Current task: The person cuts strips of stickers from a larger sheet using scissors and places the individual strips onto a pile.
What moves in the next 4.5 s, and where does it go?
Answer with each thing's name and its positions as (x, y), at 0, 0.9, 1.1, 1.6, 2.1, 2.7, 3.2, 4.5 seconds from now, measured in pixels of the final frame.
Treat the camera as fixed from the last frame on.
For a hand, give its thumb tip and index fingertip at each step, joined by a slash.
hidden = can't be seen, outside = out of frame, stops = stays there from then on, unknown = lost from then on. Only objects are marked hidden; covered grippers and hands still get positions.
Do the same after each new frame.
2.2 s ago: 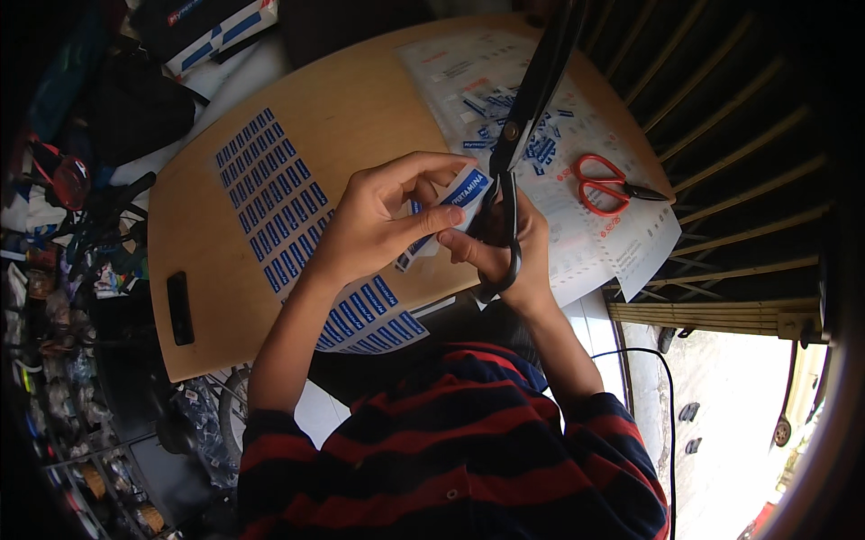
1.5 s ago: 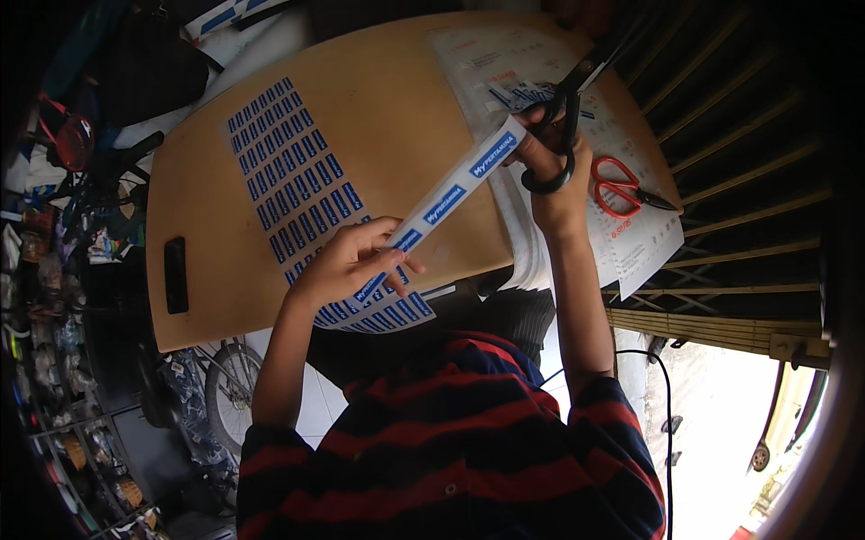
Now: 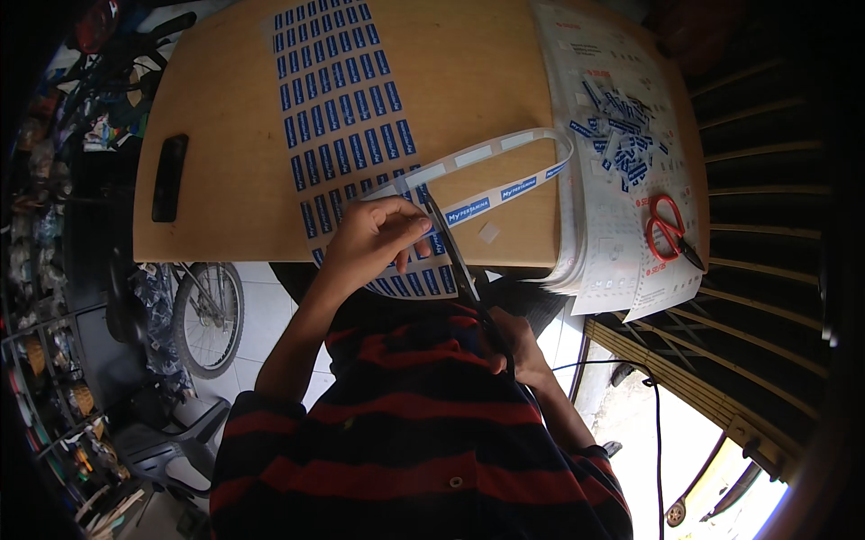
large black scissors: (478, 302) (501, 309) (503, 314) (495, 309) (488, 307) (531, 321) (514, 309) (526, 321)
long strip of blue stickers: (557, 140) (551, 151) (550, 151) (554, 153) (513, 140) (509, 143) (497, 149) (489, 145)
left hand: (426, 222)/(427, 225) (428, 172)/(425, 149) (463, 210)/(469, 193) (460, 228)/(458, 228) (377, 150)/(376, 141) (492, 210)/(488, 204) (470, 225)/(468, 227) (487, 215)/(485, 210)
right hand: (473, 373)/(482, 338) (525, 379)/(498, 354) (521, 386)/(499, 351) (503, 370)/(483, 319) (490, 371)/(483, 334) (542, 383)/(524, 357) (527, 371)/(515, 348) (539, 391)/(524, 362)

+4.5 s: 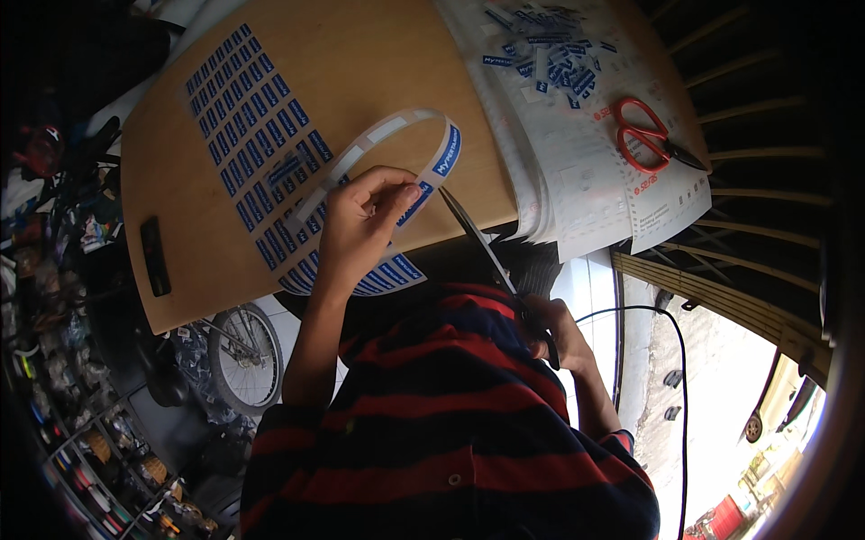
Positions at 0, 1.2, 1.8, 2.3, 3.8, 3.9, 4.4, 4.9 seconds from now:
large black scissors: (510, 285) (490, 286) (560, 273) (502, 285) (506, 255) (502, 256) (491, 260) (481, 256)
long strip of blue stickers: (403, 119) (385, 144) (445, 105) (475, 117) (431, 106) (433, 108) (433, 95) (449, 124)
left hand: (419, 191)/(419, 186) (290, 142)/(281, 140) (447, 168)/(438, 156) (405, 189)/(400, 167) (359, 96)/(362, 82) (359, 98)/(358, 92) (361, 100)/(358, 91) (396, 164)/(394, 157)
right hand: (534, 360)/(525, 327) (514, 356)/(513, 325) (587, 358)/(552, 316) (541, 363)/(518, 322) (534, 329)/(520, 306) (531, 329)/(518, 308) (521, 332)/(510, 308) (513, 331)/(501, 305)

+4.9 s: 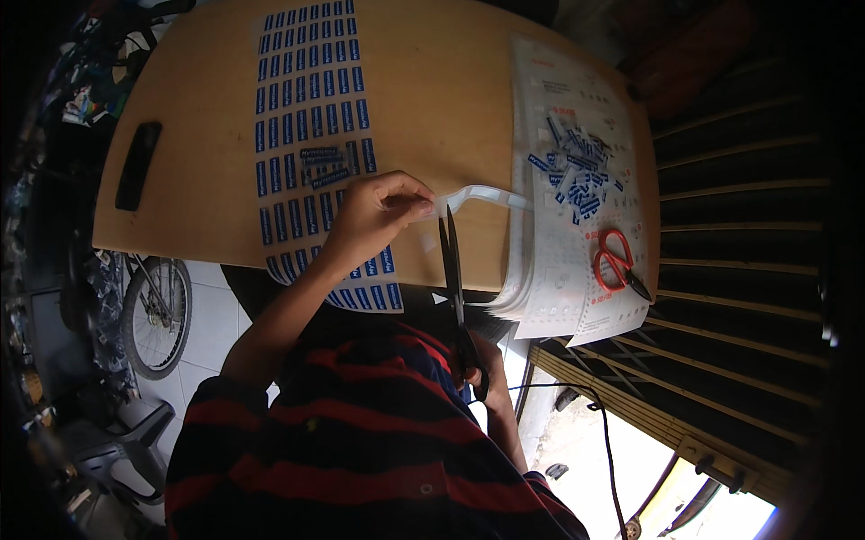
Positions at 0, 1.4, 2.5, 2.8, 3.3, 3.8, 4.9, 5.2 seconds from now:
large black scissors: (458, 310) (489, 332) (490, 319) (500, 318) (500, 303) (508, 303) (441, 294) (425, 285)
long strip of blue stickers: (478, 193) (488, 212) (488, 211) (482, 212) (485, 202) (486, 198) hidden hidden
left hand: (429, 206)/(428, 199) (444, 220)/(457, 211) (445, 209)/(453, 196) (439, 230)/(452, 219) (437, 230)/(454, 219) (468, 219)/(507, 201) (334, 214)/(337, 149) (334, 203)/(341, 153)
right hand: (475, 379)/(455, 357) (509, 387)/(479, 372) (513, 376)/(479, 371) (513, 361)/(490, 369) (502, 331)/(493, 344) (525, 358)/(496, 355) (455, 344)/(448, 356) (429, 322)/(430, 344)

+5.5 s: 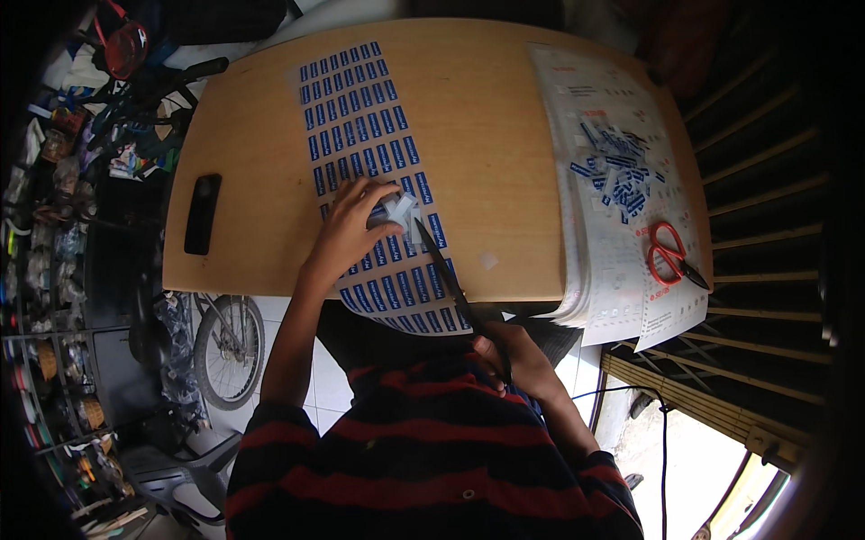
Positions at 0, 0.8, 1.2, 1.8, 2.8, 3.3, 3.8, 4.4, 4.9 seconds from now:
large black scissors: (462, 302) (497, 304) (492, 306) (488, 314) (492, 314) (498, 314) (498, 312) (496, 309) (494, 306)
small bunch of cut stickers: (396, 211) (406, 225) (411, 232) (409, 234) (430, 243) (434, 247) (433, 248) (436, 250) (437, 254)
left hand: (402, 228)/(396, 190) (409, 242)/(393, 191) (420, 251)/(385, 204) (411, 249)/(393, 216) (421, 261)/(416, 231) (418, 259)/(423, 231) (419, 259)/(422, 231) (420, 261)/(428, 230) (420, 262)/(436, 239)
right hand: (475, 335)/(477, 354) (513, 357)/(507, 364) (505, 359)/(505, 367) (497, 364)/(504, 372) (499, 363)/(503, 371) (502, 362)/(507, 370) (502, 359)/(510, 369) (501, 356)/(508, 364) (496, 354)/(504, 363)

